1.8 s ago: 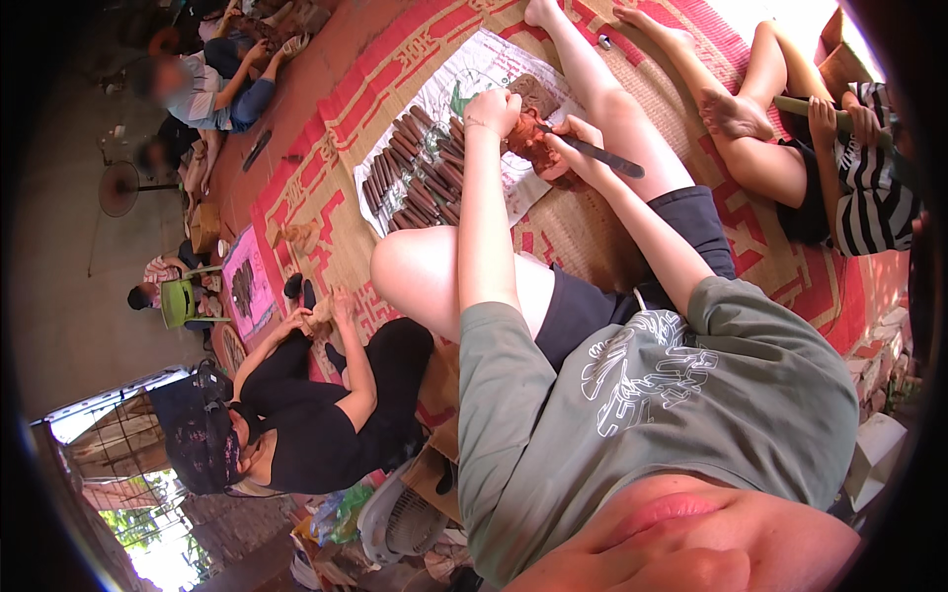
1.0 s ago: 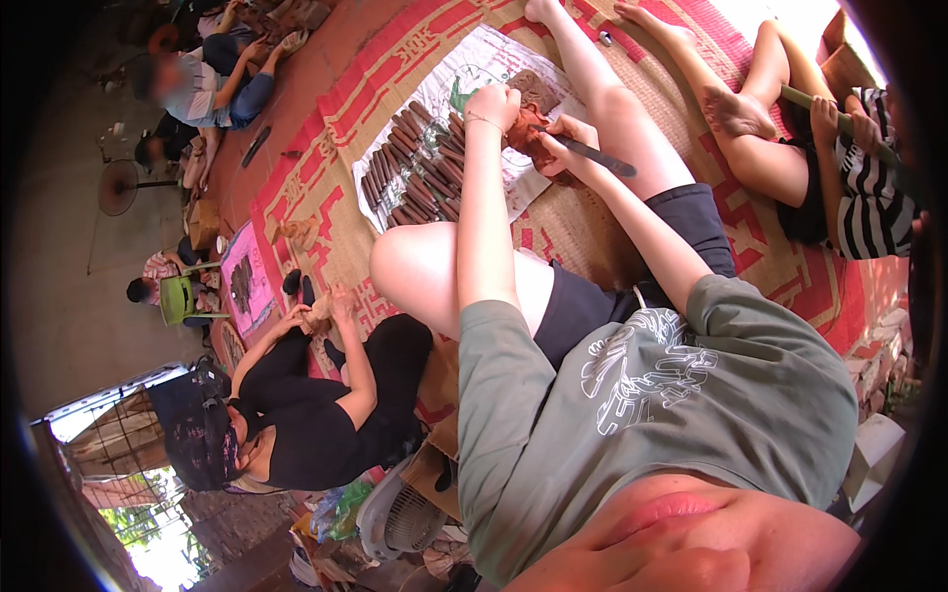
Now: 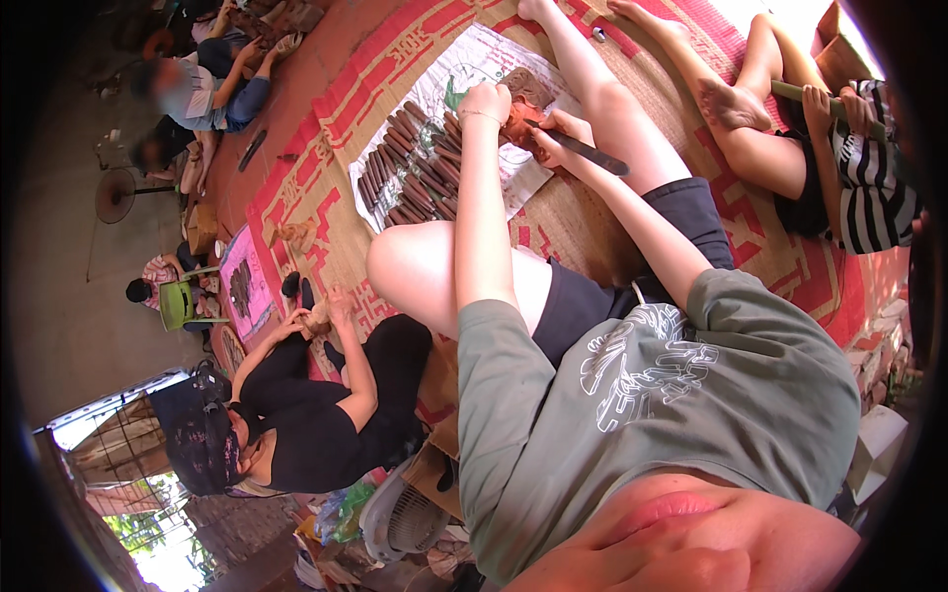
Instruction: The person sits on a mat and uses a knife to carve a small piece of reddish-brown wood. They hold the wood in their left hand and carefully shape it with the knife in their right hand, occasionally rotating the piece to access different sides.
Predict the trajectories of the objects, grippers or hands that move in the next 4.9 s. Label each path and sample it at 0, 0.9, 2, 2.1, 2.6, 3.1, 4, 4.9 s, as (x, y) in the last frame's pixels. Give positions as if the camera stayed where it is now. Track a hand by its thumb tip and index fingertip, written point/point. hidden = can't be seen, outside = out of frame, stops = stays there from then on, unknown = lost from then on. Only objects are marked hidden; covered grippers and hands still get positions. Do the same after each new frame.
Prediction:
left hand: (497, 86)/(492, 95) (475, 95)/(486, 115) (474, 96)/(486, 117) (476, 96)/(488, 116) (482, 95)/(488, 114) (499, 85)/(488, 101) (530, 97)/(522, 103) (513, 89)/(513, 102)

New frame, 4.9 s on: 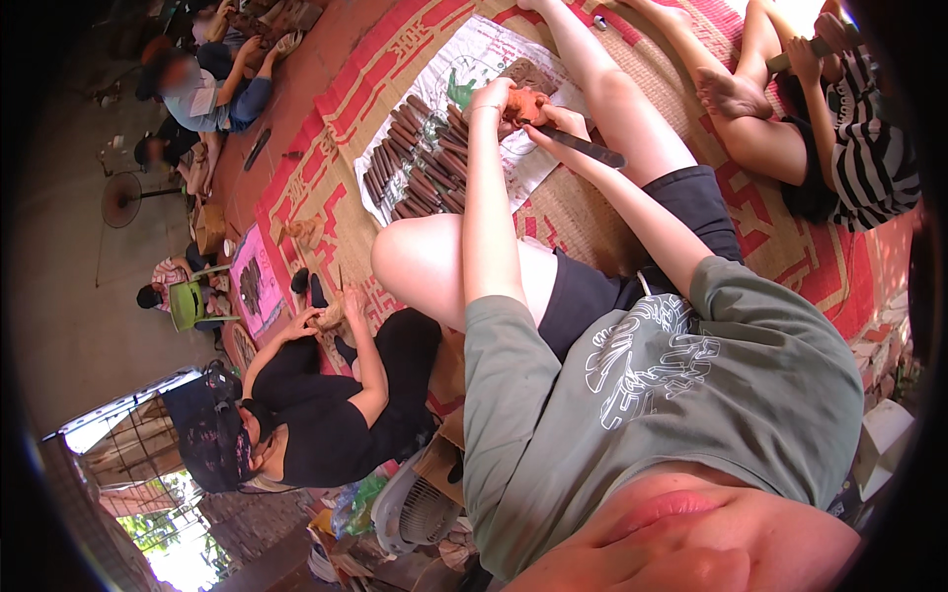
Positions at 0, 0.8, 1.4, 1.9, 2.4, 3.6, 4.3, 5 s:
reddish-brown wooden figurine: (524, 107) (533, 107) (539, 105) stops
dark carving knife: (578, 144) (582, 161) (593, 152) (594, 150) (597, 156) stops
right hand: (529, 129)/(540, 125) (537, 134)/(545, 130) (545, 128)/(552, 125) (547, 129)/(554, 126) stops

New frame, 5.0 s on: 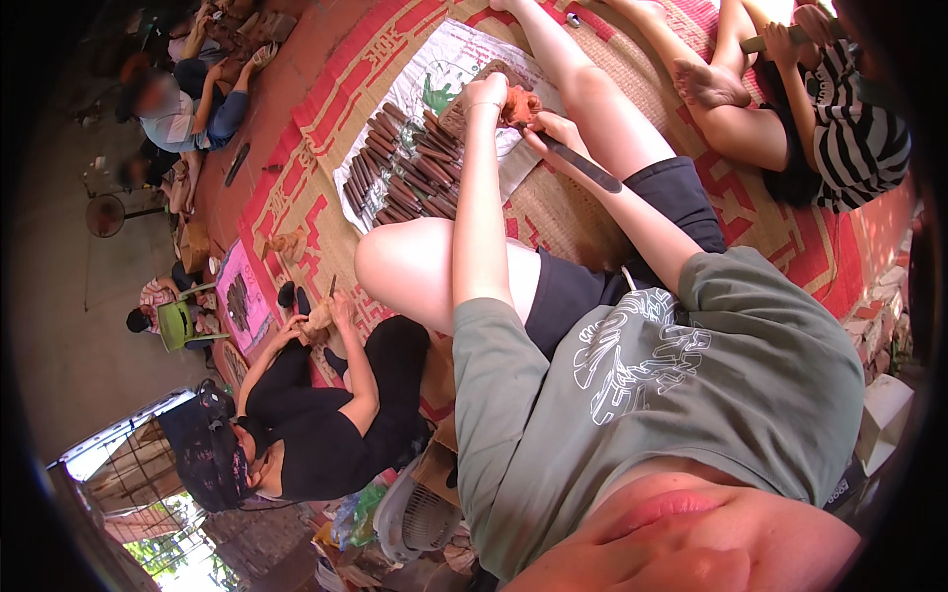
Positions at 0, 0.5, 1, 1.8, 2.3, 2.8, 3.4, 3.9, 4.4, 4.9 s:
dark carving knife: (576, 160) (581, 154) (582, 154) (580, 152) (580, 154) (585, 148) (589, 136) (601, 126) (599, 129) (592, 131)
right hand: (527, 131)/(536, 129) (529, 130)/(536, 128) (529, 130)/(538, 129) (529, 127)/(538, 126) (530, 130)/(537, 129) (533, 127)/(538, 127) (540, 128)/(544, 128) (550, 121)/(554, 119) (551, 127)/(556, 126) (538, 132)/(543, 130)

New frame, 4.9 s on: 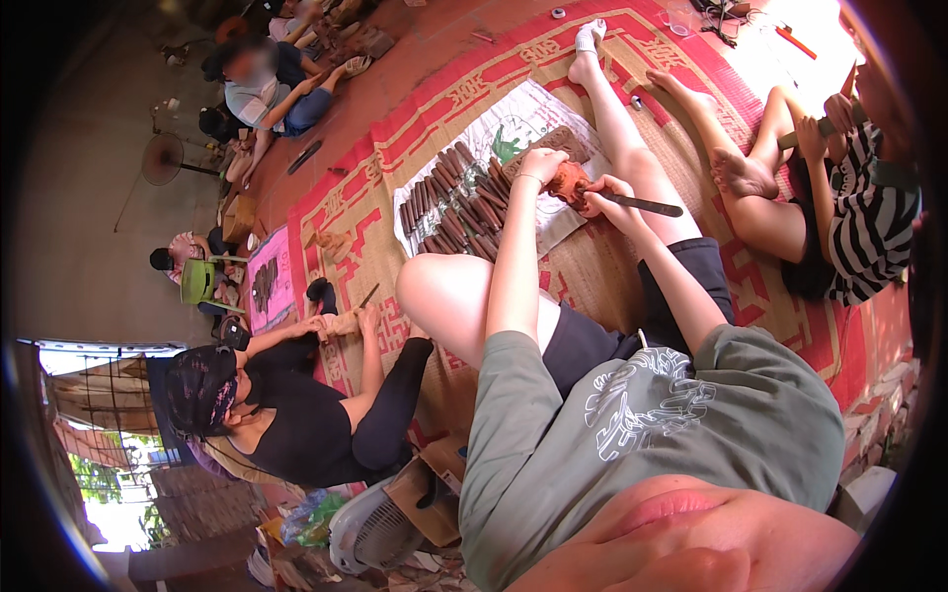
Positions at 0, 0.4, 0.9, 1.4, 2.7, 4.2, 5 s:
dark carving knife: (634, 203) (632, 206) (630, 206) (629, 206) (641, 196) (640, 188) (638, 183)

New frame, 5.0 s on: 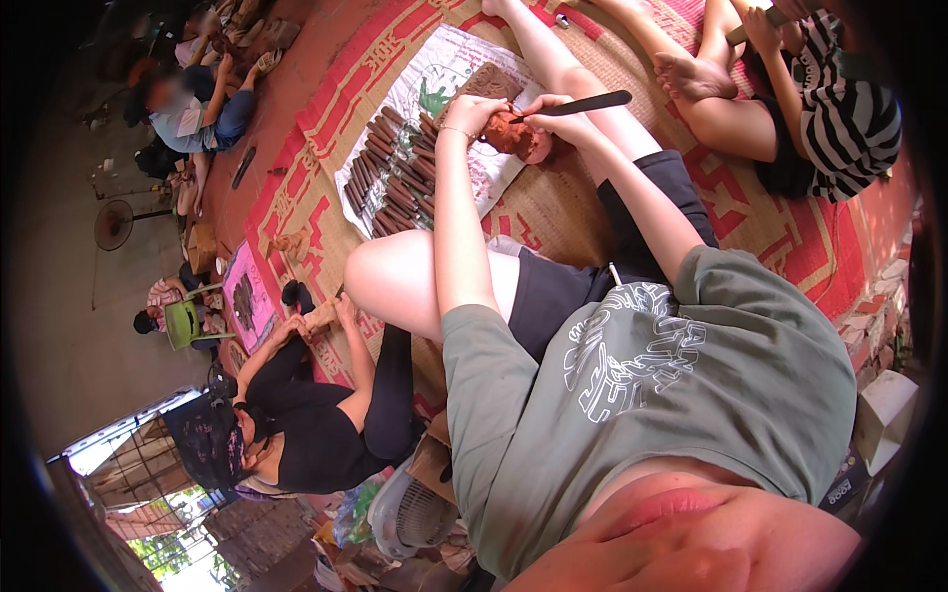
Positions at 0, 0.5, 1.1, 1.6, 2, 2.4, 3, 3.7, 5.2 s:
dark carving knife: (578, 105) (581, 105) (585, 102) (585, 105) (593, 101) (587, 105) (560, 134) (539, 166) (559, 148)
left hand: (503, 104)/(506, 106) (504, 102)/(504, 107) (504, 102)/(506, 109) (503, 102)/(504, 107) (485, 100)/(489, 104) (468, 104)/(477, 105) stops
right hand: (528, 121)/(528, 117) (533, 120)/(534, 116) (536, 116)/(537, 110) (539, 114)/(541, 109) (547, 112)/(549, 109) (545, 121)/(546, 117) (534, 161)/(535, 157) (526, 188)/(526, 182) (533, 144)/(535, 139)

